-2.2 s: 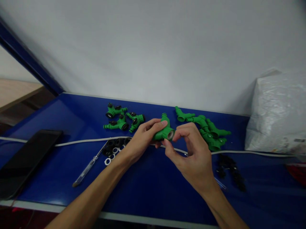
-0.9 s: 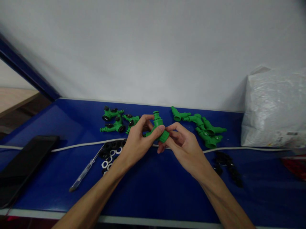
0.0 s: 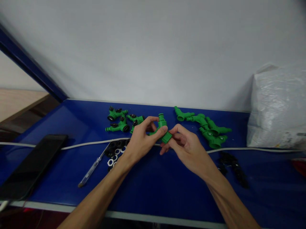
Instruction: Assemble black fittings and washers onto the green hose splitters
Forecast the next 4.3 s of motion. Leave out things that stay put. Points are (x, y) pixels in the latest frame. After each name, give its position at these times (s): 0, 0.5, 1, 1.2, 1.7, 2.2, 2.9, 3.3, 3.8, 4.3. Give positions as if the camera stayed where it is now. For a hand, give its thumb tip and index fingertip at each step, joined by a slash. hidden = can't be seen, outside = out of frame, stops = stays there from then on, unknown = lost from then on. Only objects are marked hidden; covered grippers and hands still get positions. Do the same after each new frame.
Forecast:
green hose splitter: (163, 130) (161, 130) (161, 130) (156, 126) (149, 125) (151, 126) (152, 124) (153, 125) (160, 130) (161, 130)
large white washer: hidden hidden (169, 138) (168, 137) (150, 156) (143, 158) stops
left hand: (167, 127)/(162, 122) (166, 126)/(160, 122) (162, 123)/(157, 121) (158, 118)/(154, 118) (151, 114)/(158, 121) (152, 113)/(160, 123) (153, 114)/(156, 118) (155, 115)/(156, 120) (163, 121)/(163, 126) (162, 122)/(161, 124)
right hand: (163, 136)/(169, 139) (163, 134)/(169, 139) (165, 134)/(170, 138) (166, 134)/(168, 136) (151, 153)/(143, 162) (172, 135)/(167, 135) (163, 142)/(159, 135) (163, 142)/(157, 135) (162, 137)/(167, 133) (164, 134)/(168, 133)

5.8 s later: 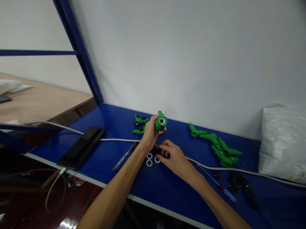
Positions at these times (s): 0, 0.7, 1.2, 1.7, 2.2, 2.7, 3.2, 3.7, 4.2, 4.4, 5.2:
green hose splitter: (161, 122) (168, 128) (173, 136) (173, 136) (174, 137) stops
black threaded fitting: (158, 151) (183, 136) (182, 136) (183, 137) (182, 139) stops
left hand: (161, 114)/(163, 118) (170, 120)/(171, 127) (176, 128)/(172, 131) (178, 130)/(173, 132) (179, 130)/(173, 133) (179, 130)/(176, 134) (177, 129)/(174, 133) (177, 130)/(173, 132) (179, 133)/(174, 133) (177, 131)/(175, 135) (177, 130)/(176, 137)
right hand: (158, 155)/(154, 150) (183, 142)/(185, 133) (185, 142)/(181, 134) (184, 143)/(181, 135) (181, 144)/(182, 141) (188, 140)/(185, 149) (182, 144)/(182, 133) (179, 144)/(181, 136) (181, 141)/(182, 142) (178, 144)/(181, 135) (179, 146)/(179, 137)

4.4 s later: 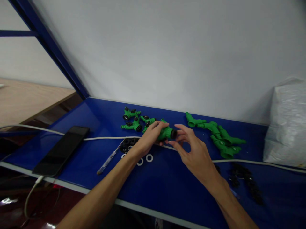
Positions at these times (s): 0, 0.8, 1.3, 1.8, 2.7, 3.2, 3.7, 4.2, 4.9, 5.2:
green hose splitter: (165, 132) (165, 134) (166, 134) (168, 132) (163, 136) (169, 129) (176, 124) (166, 133) (146, 120) (140, 116)
black threaded fitting: (174, 134) (173, 135) (174, 135) (176, 137) (171, 137) (179, 137) (187, 130) (171, 139) (154, 116) (142, 106)
left hand: (169, 124)/(167, 128) (169, 123)/(168, 131) (170, 123)/(170, 132) (171, 123)/(168, 126) (169, 124)/(170, 132) (173, 124)/(168, 125) (174, 123)/(176, 116) (171, 118)/(174, 129) (148, 105)/(152, 112) (139, 102)/(144, 105)
right hand: (171, 140)/(174, 128) (171, 142)/(171, 131) (171, 142)/(171, 131) (172, 139)/(175, 138) (172, 142)/(168, 133) (176, 135)/(179, 138) (185, 132)/(189, 130) (171, 144)/(169, 137) (165, 142)/(166, 152) (154, 157)/(150, 160)

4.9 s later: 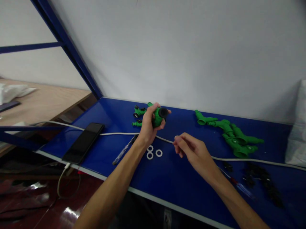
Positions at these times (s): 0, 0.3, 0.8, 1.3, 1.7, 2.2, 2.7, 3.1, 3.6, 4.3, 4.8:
green hose splitter: (156, 116) (150, 113) (105, 170) (127, 174) (159, 159) (184, 139) (181, 131) (179, 134) (179, 134) (185, 137) (194, 146)
black threaded fitting: (164, 113) (152, 104) (107, 169) (130, 166) (167, 155) (193, 140) (188, 127) (186, 130) (187, 131) (193, 138) (202, 154)
small white washer: hidden hidden hidden (147, 153) (179, 163) (196, 140) (190, 127) (189, 128) (189, 130) (196, 137) (206, 153)
left hand: (158, 102)/(162, 110) (150, 99)/(154, 102) (97, 159)/(114, 154) (123, 154)/(137, 152) (164, 143)/(167, 146) (195, 127)/(192, 135) (187, 118)/(188, 131) (186, 121)/(186, 134) (189, 124)/(187, 133) (196, 126)/(196, 133) (205, 137)/(199, 139)
right hand: (174, 137)/(175, 147) (163, 152)/(160, 155) (141, 164)/(135, 160) (148, 161)/(143, 159) (182, 162)/(180, 162) (199, 138)/(196, 141) (194, 129)/(190, 130) (194, 135)/(187, 129) (192, 137)/(187, 133) (198, 137)/(197, 137) (206, 149)/(202, 153)

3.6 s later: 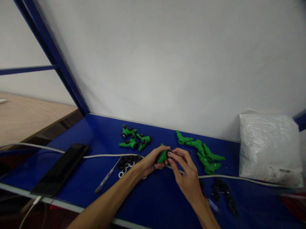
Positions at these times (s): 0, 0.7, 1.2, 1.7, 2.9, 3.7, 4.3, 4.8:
green hose splitter: (163, 156) (166, 160) (174, 169) (162, 180) (161, 183) (159, 183) (163, 188) (165, 181)
black threaded fitting: (169, 153) (173, 161) (179, 176) (167, 188) (165, 190) (170, 192) (165, 198) (168, 191)
small white washer: (170, 154) (174, 161) (181, 176) (170, 187) (167, 189) hidden hidden hidden
left hand: (170, 148)/(169, 155) (175, 151)/(176, 156) (181, 161)/(178, 161) (164, 170)/(166, 170) (161, 172)/(163, 172) (161, 182)/(158, 178) (164, 174)/(162, 173) (163, 171)/(162, 166)
right hand: (172, 160)/(168, 157) (176, 161)/(176, 161) (180, 174)/(179, 176) (172, 187)/(172, 190) (168, 187)/(167, 189) (171, 191)/(166, 184) (166, 195)/(164, 187) (171, 187)/(170, 185)

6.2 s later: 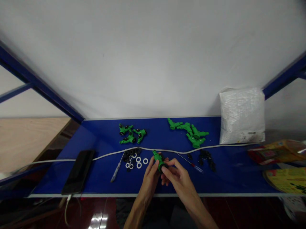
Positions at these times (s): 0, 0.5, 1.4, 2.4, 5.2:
green hose splitter: (159, 161) (159, 162) (157, 168) (159, 172) (158, 167)
black threaded fitting: (163, 168) (163, 168) (163, 174) (165, 181) (166, 171)
right hand: (163, 167)/(165, 169) (163, 167)/(165, 169) (161, 175)/(164, 174) (163, 183)/(163, 178) (162, 175)/(163, 167)

